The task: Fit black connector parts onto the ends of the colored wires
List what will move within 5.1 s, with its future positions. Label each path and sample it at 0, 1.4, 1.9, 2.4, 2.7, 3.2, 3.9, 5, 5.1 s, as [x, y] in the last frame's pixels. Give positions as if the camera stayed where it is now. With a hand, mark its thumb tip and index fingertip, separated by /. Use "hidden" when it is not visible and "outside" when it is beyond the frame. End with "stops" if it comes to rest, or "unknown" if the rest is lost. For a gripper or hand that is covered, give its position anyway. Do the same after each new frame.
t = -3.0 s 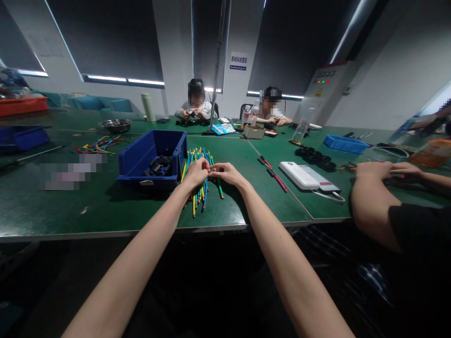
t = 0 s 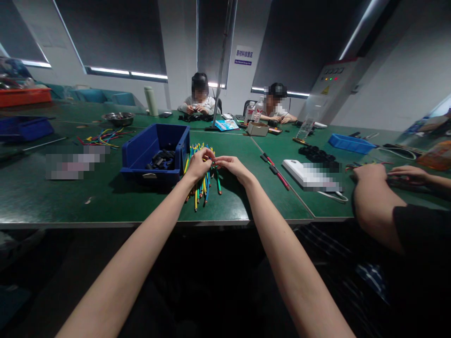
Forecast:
blue wire with ring terminal: [212, 157] [212, 151] [229, 142] [237, 132] [220, 135] [210, 151] [214, 153] [243, 162] [242, 162]
left hand: [210, 162]/[215, 159] [208, 163]/[215, 159] [210, 163]/[218, 161] [210, 163]/[217, 161] [211, 156]/[214, 151] [201, 143]/[205, 146] [214, 150]/[217, 151] [205, 165]/[208, 161] [206, 165]/[208, 161]
right hand: [216, 163]/[212, 161] [221, 156]/[221, 153] [225, 158]/[227, 148] [233, 146]/[228, 151] [224, 152]/[222, 154] [222, 160]/[219, 158] [216, 154]/[220, 165] [234, 155]/[233, 152] [231, 155]/[232, 153]

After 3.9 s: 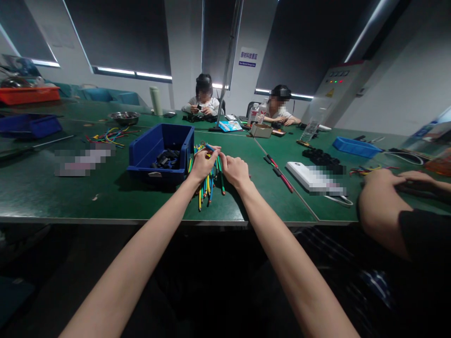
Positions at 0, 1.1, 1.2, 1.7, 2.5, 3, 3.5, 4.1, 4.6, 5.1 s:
blue wire with ring terminal: [219, 154] [247, 163] [246, 163] [245, 165] [244, 168] [243, 169] [241, 168] [243, 169] [249, 166] [248, 166]
left hand: [219, 151]/[222, 152] [210, 165]/[212, 161] [210, 165]/[212, 162] [193, 132]/[202, 126] [179, 156]/[181, 155] [182, 160]/[179, 161] [177, 153]/[180, 150] [175, 134]/[177, 128] [219, 158]/[223, 151] [212, 160]/[217, 154]
right hand: [221, 155]/[224, 166] [238, 156]/[237, 153] [235, 156]/[236, 154] [228, 157]/[233, 161] [225, 161]/[230, 165] [224, 161]/[230, 166] [221, 160]/[229, 166] [222, 160]/[226, 163] [236, 151]/[236, 162] [235, 154]/[236, 162]

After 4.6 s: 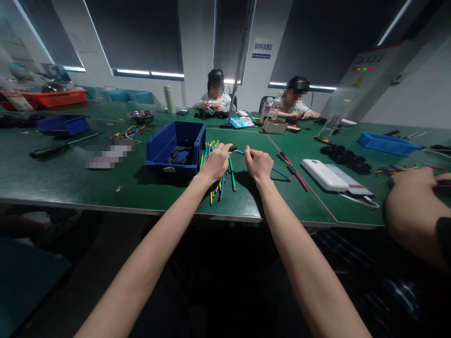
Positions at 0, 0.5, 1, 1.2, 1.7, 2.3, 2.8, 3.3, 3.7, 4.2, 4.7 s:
blue wire with ring terminal: [261, 162] [260, 162] [258, 162] [258, 162] [256, 163] [256, 162] [258, 162] [254, 162] stops
left hand: [231, 153]/[235, 147] [223, 155]/[228, 150] [222, 155]/[228, 150] [223, 156]/[229, 150] [226, 160]/[235, 153] [220, 157]/[227, 151] [225, 159]/[233, 152] [225, 154]/[230, 152] [222, 152]/[226, 153] stops
right hand: [248, 147]/[248, 158] [246, 149]/[247, 158] [243, 151]/[245, 159] [243, 151]/[245, 160] [241, 152]/[243, 161] [243, 150]/[244, 159] [245, 146]/[246, 156] [236, 151]/[241, 160] stops

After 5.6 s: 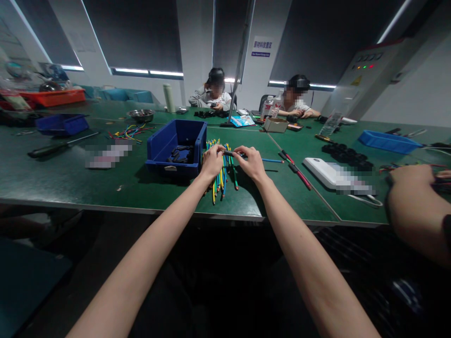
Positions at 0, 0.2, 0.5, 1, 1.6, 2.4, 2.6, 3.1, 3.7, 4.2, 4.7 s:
right hand: [234, 154]/[233, 154] [232, 156]/[233, 155] [232, 160]/[232, 155] [233, 157]/[231, 154] [233, 159]/[232, 152] [241, 145]/[242, 162] [243, 144]/[241, 161] [241, 152]/[242, 159] [243, 153]/[243, 163] [248, 148]/[249, 157] [245, 149]/[251, 160]

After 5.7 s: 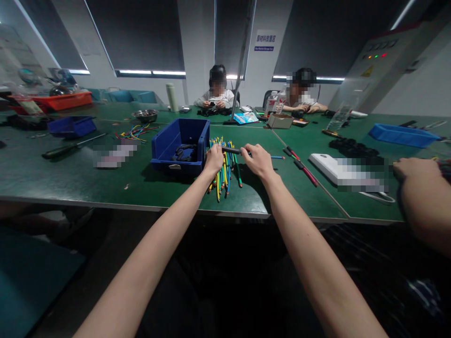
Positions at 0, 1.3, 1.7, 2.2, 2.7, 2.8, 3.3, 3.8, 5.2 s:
blue wire with ring terminal: [252, 154] [251, 150] [250, 151] [252, 150] [249, 151] [248, 149] [249, 150] [253, 150] [243, 163]
black connector sleeve: [230, 150] [230, 148] [230, 149] [230, 146] [228, 147] [228, 146] [228, 146] [233, 138] [243, 149]
left hand: [219, 144]/[223, 153] [220, 143]/[224, 152] [219, 143]/[223, 152] [220, 143]/[224, 151] [218, 143]/[220, 149] [220, 142]/[220, 147] [219, 140]/[220, 145] [223, 147]/[222, 146] [231, 161]/[233, 161]
right hand: [241, 149]/[242, 154] [243, 150]/[243, 150] [243, 149]/[247, 153] [243, 147]/[250, 152] [243, 149]/[244, 150] [244, 150]/[243, 150] [244, 149]/[242, 152] [249, 149]/[250, 143] [243, 162]/[240, 158]

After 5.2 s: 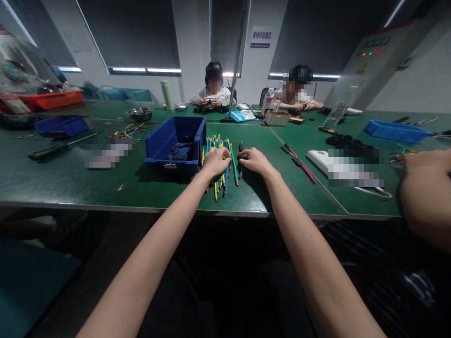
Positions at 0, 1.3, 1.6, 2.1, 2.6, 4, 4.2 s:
blue wire with ring terminal: [241, 161] [250, 159] [250, 160] [259, 158] [279, 159] [290, 159] [290, 159]
black connector sleeve: [241, 147] [242, 145] [242, 145] [250, 145] [269, 145] [277, 146] [277, 146]
right hand: [241, 160]/[238, 157] [249, 160]/[253, 159] [249, 159]/[257, 159] [258, 159]/[266, 159] [279, 159]/[284, 157] [265, 153]/[273, 155] [266, 153]/[275, 155]

